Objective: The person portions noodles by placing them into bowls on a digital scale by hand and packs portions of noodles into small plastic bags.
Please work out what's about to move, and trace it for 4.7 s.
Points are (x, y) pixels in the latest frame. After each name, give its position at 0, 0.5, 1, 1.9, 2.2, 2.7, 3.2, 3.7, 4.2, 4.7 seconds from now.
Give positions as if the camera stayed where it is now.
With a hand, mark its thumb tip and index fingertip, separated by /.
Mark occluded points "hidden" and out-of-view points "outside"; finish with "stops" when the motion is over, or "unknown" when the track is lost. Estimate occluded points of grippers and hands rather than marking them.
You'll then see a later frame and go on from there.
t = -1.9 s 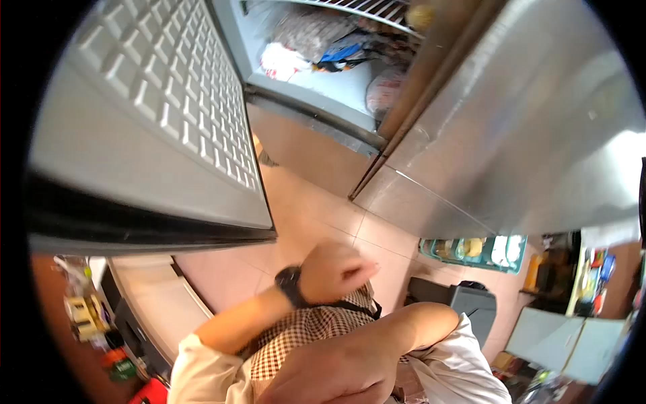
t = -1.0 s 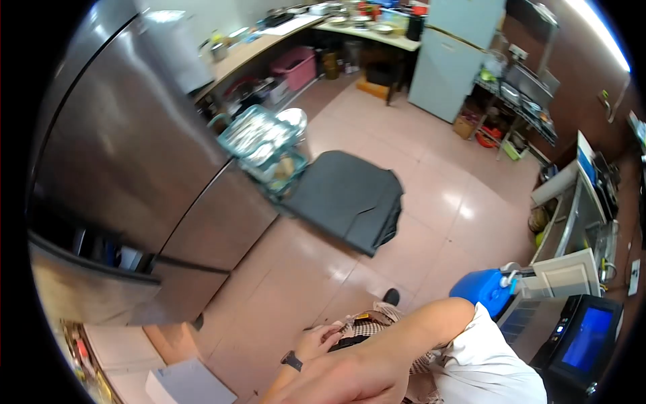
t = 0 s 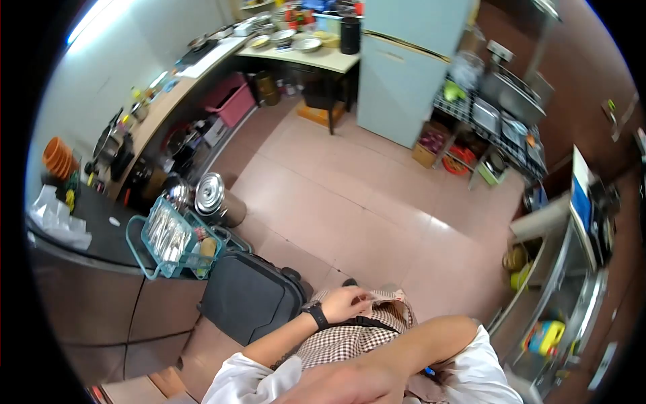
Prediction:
left hand: (370, 302)/(369, 297) (344, 75)/(355, 82) outside (257, 45)/(261, 48) (246, 36)/(245, 41) (246, 32)/(248, 34) (250, 55)/(252, 59) outside outside outside
right hand: outside (379, 43)/(371, 39) (303, 1)/outside outside outside outside outside outside (315, 25)/(318, 23) (331, 25)/(334, 25)

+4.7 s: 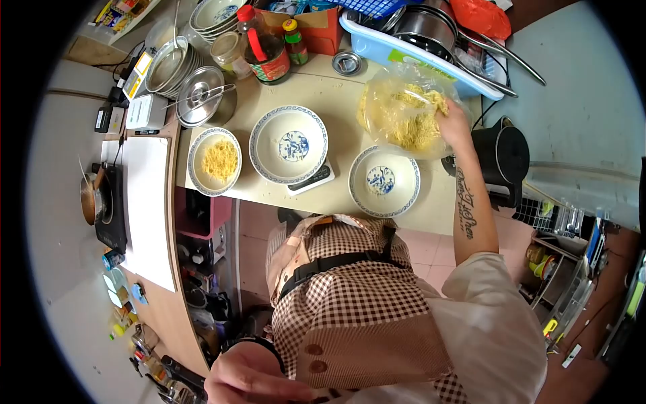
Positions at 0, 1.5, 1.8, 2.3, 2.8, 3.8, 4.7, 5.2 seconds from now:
large bunch of yellow noodles: hidden (417, 103) (412, 105) (418, 103) (427, 105) (430, 107) (479, 90) (529, 77)
right hand: (439, 111)/(440, 100) (407, 125)/(415, 115) (414, 115)/(419, 111) (433, 114)/(437, 111) (432, 106)/(435, 102) (450, 93)/(452, 85) (504, 67)/(507, 60) (595, 68)/(596, 58)

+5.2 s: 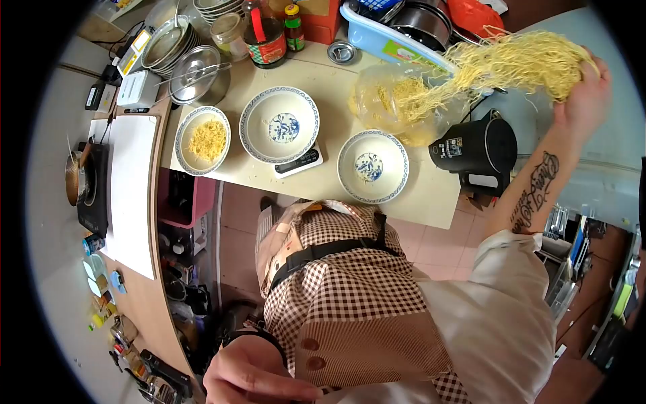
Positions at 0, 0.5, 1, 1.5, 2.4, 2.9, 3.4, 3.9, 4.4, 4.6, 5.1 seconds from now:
large bunch of yellow noodles: (520, 64) (564, 43) outside outside (281, 121) stops

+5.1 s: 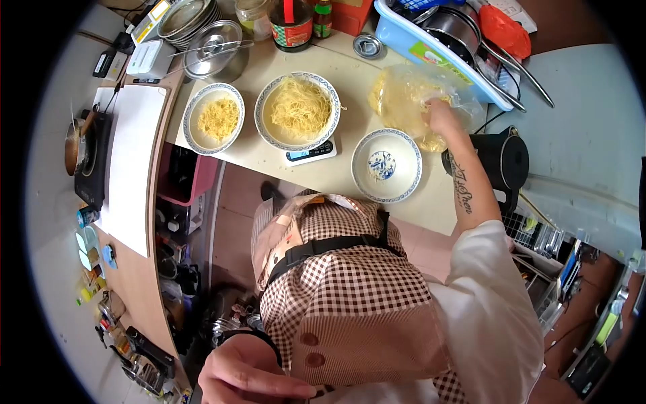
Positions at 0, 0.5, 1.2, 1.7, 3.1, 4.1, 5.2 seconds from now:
small bunch of yellow noodle strands: (432, 109) (452, 101) (531, 87) hidden hidden hidden hidden
right hand: (428, 112)/(431, 108) (463, 94)/(467, 91) (541, 83)/(540, 81) unknown

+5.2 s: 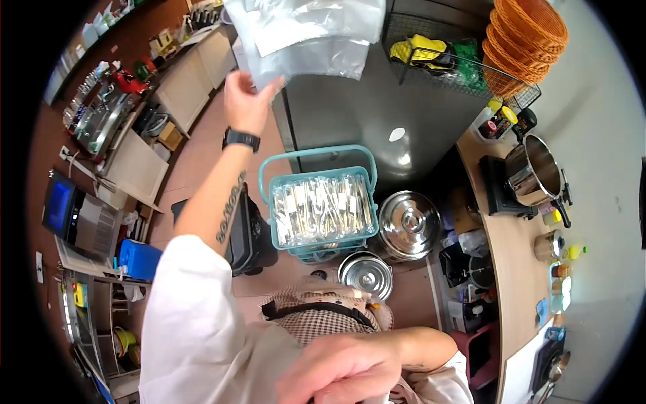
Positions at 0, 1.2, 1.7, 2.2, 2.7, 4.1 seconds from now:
large empty clear plastic bag: (303, 56) (289, 126) (375, 262) outside outside (524, 382)
left hand: (278, 79)/(251, 83) (272, 192)/(274, 190) (356, 205)/(363, 229) outside outside (533, 374)/(534, 370)
right hand: outside (253, 155)/(287, 119) (396, 291)/(398, 287) outside outside (554, 390)/(560, 388)

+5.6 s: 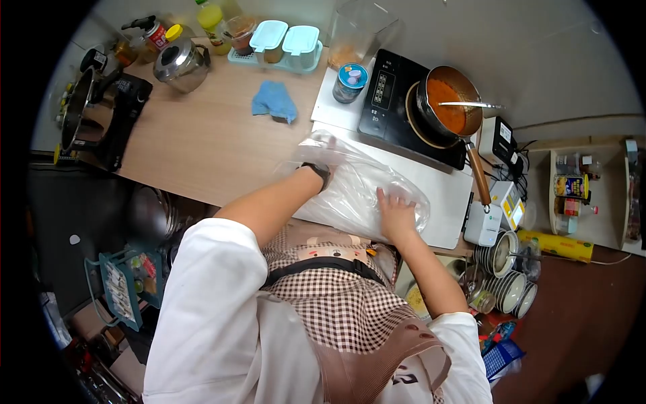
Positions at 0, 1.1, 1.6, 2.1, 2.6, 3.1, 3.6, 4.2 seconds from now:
thin crumpled translucent plastic bag: hidden hidden hidden (508, 368) (508, 368) (506, 369) (501, 380) (498, 388)
left hand: (323, 184)/(336, 152) (344, 216)/(341, 210) (383, 278)/(387, 277) (380, 348)/(384, 344) (397, 391)/(399, 387) (403, 388)/(406, 384) (462, 393)/(462, 392) (497, 389)/(497, 384)
right hand: (378, 219)/(384, 192) (378, 197)/(385, 185) (405, 242)/(405, 238) (410, 357)/(412, 356) outside (497, 376)/(496, 376) (498, 387)/(496, 387) (497, 394)/(496, 392)

